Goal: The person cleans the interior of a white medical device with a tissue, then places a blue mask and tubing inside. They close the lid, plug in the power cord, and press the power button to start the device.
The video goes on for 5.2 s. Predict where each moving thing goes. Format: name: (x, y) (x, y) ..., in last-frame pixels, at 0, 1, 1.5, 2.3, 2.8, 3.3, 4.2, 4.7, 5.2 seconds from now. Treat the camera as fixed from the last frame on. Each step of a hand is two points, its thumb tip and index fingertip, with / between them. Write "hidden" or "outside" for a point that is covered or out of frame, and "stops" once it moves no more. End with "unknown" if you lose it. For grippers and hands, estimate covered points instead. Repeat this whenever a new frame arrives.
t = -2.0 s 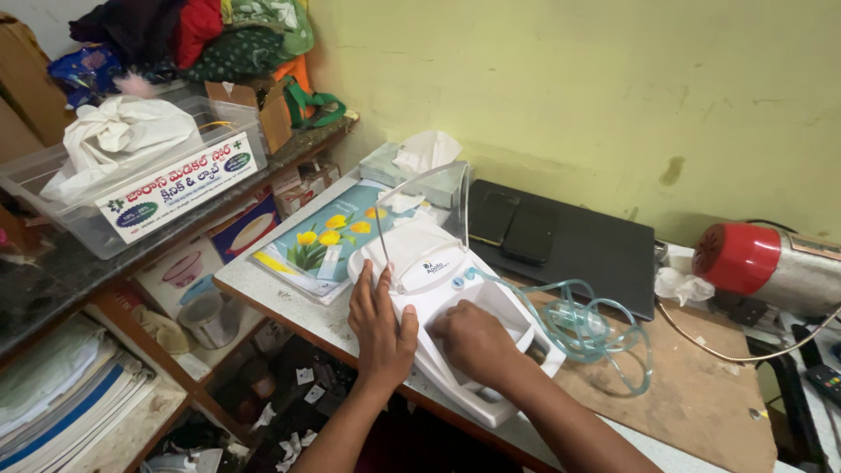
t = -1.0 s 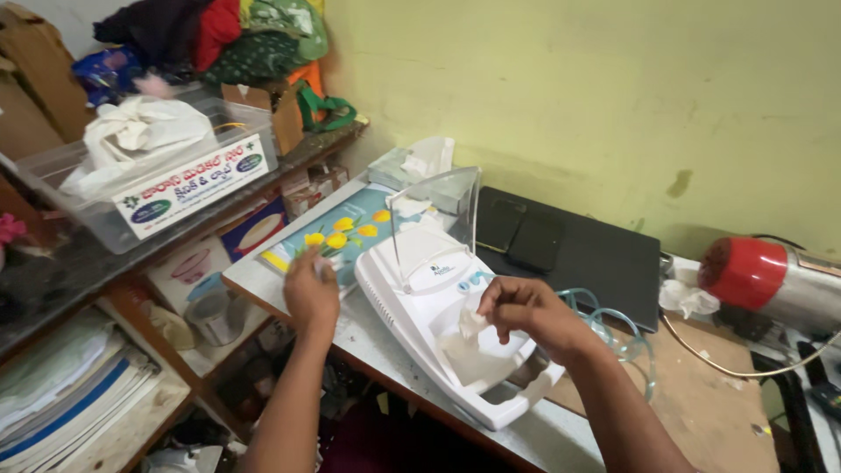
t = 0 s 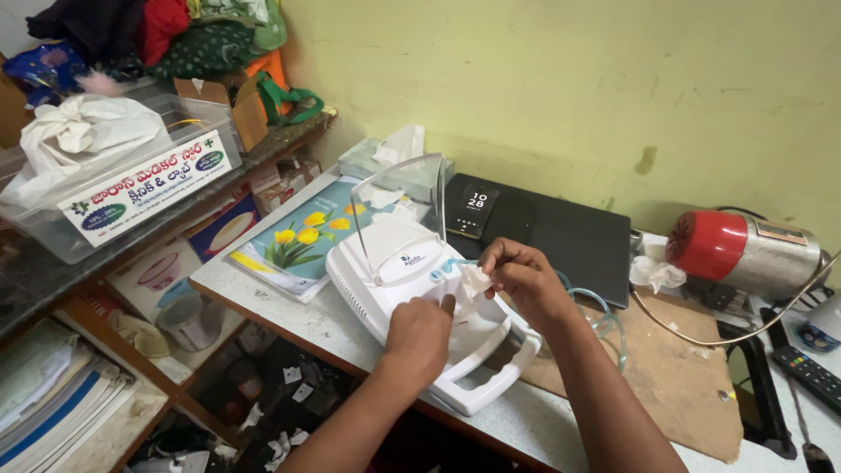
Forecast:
white nebulizer with clear lid: (423, 297) (423, 297) (415, 304) (419, 304) (412, 310) (419, 305) (414, 307) (416, 307) (420, 311)
small crumpled white wipe: (473, 282) (419, 340) hidden hidden (486, 355) (443, 396) (515, 374) (522, 317) (556, 352)
left hand: (438, 328)/(445, 311) (361, 296)/(351, 283) (362, 320)/(338, 301) (358, 317)/(360, 303) (428, 376)/(421, 356) (414, 368)/(424, 350) (432, 372)/(425, 350) (433, 374)/(427, 351) (455, 399)/(428, 352)
right hand: (498, 276)/(489, 271) (418, 351)/(411, 325) (420, 402)/(401, 368) (400, 405)/(389, 374) (499, 356)/(482, 344) (472, 397)/(451, 385) (545, 373)/(509, 362) (530, 318)/(511, 307) (556, 346)/(550, 328)

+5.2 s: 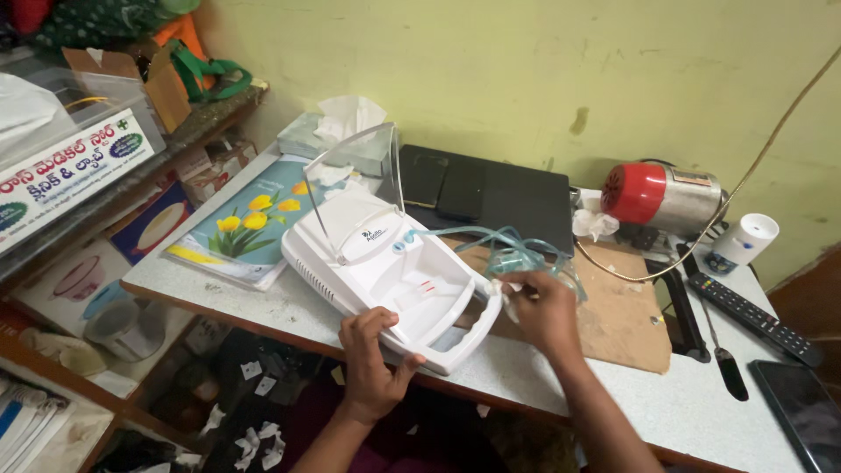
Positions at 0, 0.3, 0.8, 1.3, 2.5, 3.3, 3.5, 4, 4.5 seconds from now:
white nebulizer with clear lid: (384, 276) (383, 280) (375, 283) (380, 282) (383, 276) (373, 271) (373, 271) (372, 267) (397, 263)
small crumpled white wipe: (510, 300) (490, 330) (458, 352) (404, 387) hidden (294, 316) (255, 308) (260, 277) hidden
left hand: (425, 354)/(394, 315) (428, 365)/(396, 322) (393, 343)/(387, 320) (286, 243)/(270, 226) (304, 235)/(291, 222) (339, 303)/(335, 286) (289, 313)/(297, 286) (287, 289)/(273, 253) (305, 223)/(296, 211)
right hand: (509, 294)/(503, 279) (501, 340)/(492, 313) (477, 366)/(468, 341) (447, 406)/(423, 376) (383, 364)/(368, 346) (350, 301)/(351, 296) (335, 327)/(335, 320) (365, 331)/(363, 313) (415, 355)/(424, 330)

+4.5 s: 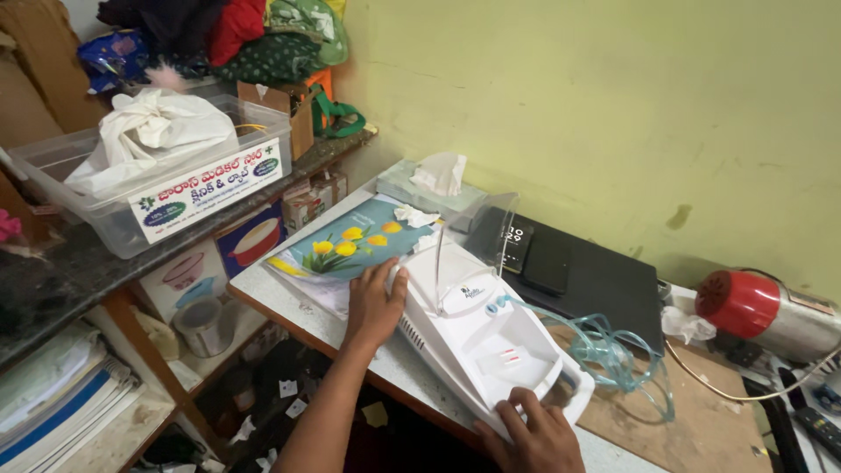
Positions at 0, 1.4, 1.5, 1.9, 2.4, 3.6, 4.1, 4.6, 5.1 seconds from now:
white nebulizer with clear lid: (486, 331) (519, 352) (517, 352) (514, 349) (514, 351) (530, 355) stops
crumpled white tissue: hidden (425, 251) (415, 273) (415, 273) (423, 271) (398, 301) stops
small white sachet with blue logo: hidden (426, 219) (426, 223) (396, 225) (373, 238) stops
small white wipe sachet: hidden hidden hidden hidden hidden (432, 329) (422, 355) (404, 332) (437, 343)
left hand: (405, 273)/(396, 258) (419, 224)/(417, 220) (411, 223)/(412, 220) (387, 221)/(390, 218) (419, 283)/(424, 254) (441, 327)/(438, 320) (443, 356)/(444, 353) (399, 316)/(402, 315) (436, 335)/(433, 332)
right hand: (485, 431)/(499, 407) (553, 441)/(571, 424) (552, 441)/(570, 422) (546, 439)/(566, 423) (441, 375)/(434, 341) (451, 342)/(459, 322) (461, 380)/(449, 360) (443, 372)/(445, 365) (456, 354)/(457, 347)

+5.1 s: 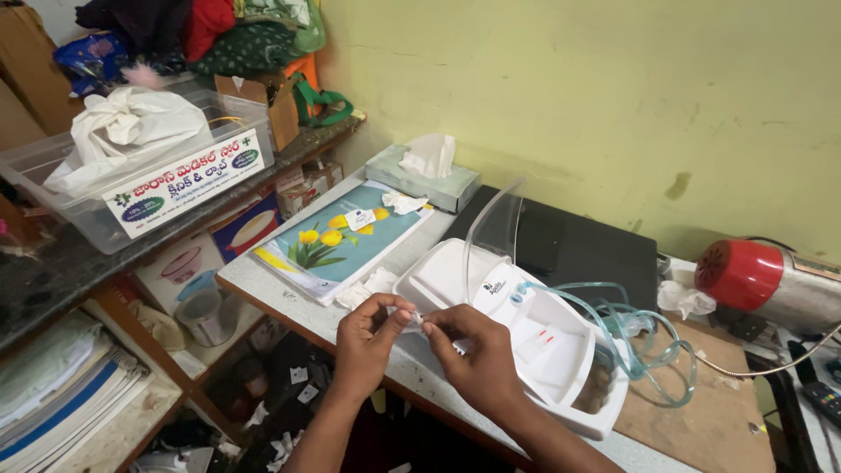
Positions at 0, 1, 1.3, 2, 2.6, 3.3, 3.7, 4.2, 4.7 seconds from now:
small white wipe sachet: (411, 319) (419, 320) hidden hidden hidden hidden hidden (375, 336) (375, 336)
thin white folded wipe: hidden (427, 318) (446, 310) (431, 317) (419, 339) (423, 341) (429, 324) (470, 257) (477, 268)
left hand: (411, 312)/(411, 309) (422, 317)/(421, 292) (422, 326)/(415, 295) (411, 315)/(414, 304) (412, 318)/(419, 310) (405, 361)/(396, 340) (420, 326)/(428, 317) (449, 226)/(476, 204) (445, 234)/(480, 209)
right hand: (428, 330)/(430, 323) (437, 336)/(441, 330) (463, 320)/(470, 319) (462, 322)/(464, 315) (429, 354)/(429, 331) (458, 310)/(462, 303) (438, 345)/(434, 309) (473, 291)/(469, 270) (472, 287)/(475, 281)

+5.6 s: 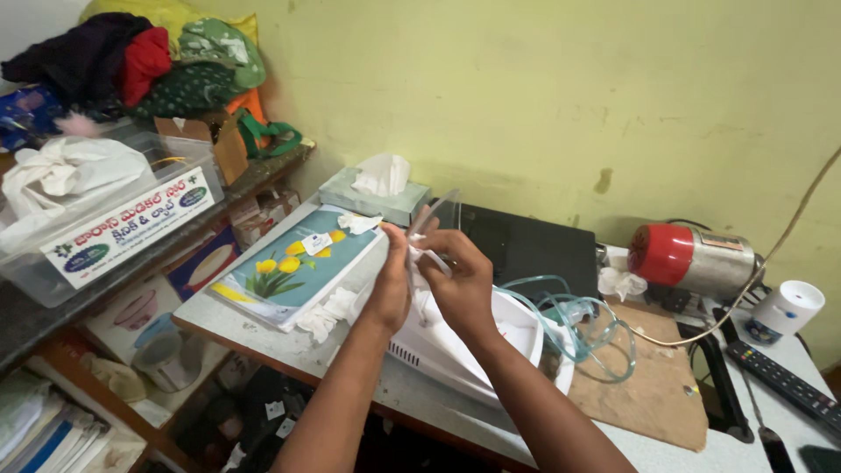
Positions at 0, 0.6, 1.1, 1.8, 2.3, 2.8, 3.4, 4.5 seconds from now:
white nebulizer with clear lid: (463, 335) (456, 325) (452, 321) stops
thin white folded wipe: (420, 256) (457, 217) (450, 215) (434, 274) (431, 275) (434, 272) (454, 250) (456, 252)
left hand: (383, 226)/(428, 208) (414, 225)/(433, 206) (409, 226)/(427, 203) (408, 227)/(425, 204) (411, 227)/(428, 202) stops
right hand: (423, 264)/(419, 247) (461, 204)/(463, 198) (455, 202)/(459, 194) (431, 291)/(432, 285) (437, 290)/(435, 283) (449, 270)/(443, 263) (463, 251)/(458, 244) (463, 252)/(459, 246)

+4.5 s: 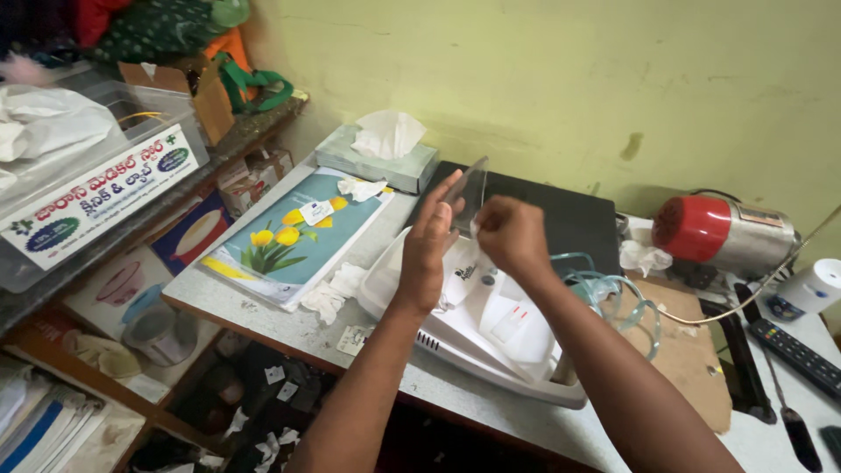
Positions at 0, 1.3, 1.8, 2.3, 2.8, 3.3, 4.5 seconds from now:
thin white folded wipe: (474, 227) (467, 233) (450, 258) (449, 257) (471, 206) (478, 215) (682, 303)
blue mask with coiled tubing: (602, 297) (602, 297) (602, 297) (602, 297) (602, 297) (602, 297) (636, 300)
left hand: (441, 207)/(455, 176) (438, 210)/(452, 178) (437, 209)/(454, 176) (433, 208)/(454, 174) (440, 212)/(457, 178) (442, 213)/(446, 176) (651, 279)/(628, 271)
right hand: (483, 227)/(479, 221) (460, 250)/(465, 239) (440, 277)/(445, 266) (444, 285)/(446, 274) (471, 216)/(472, 212) (475, 232)/(476, 227) (666, 301)/(657, 297)

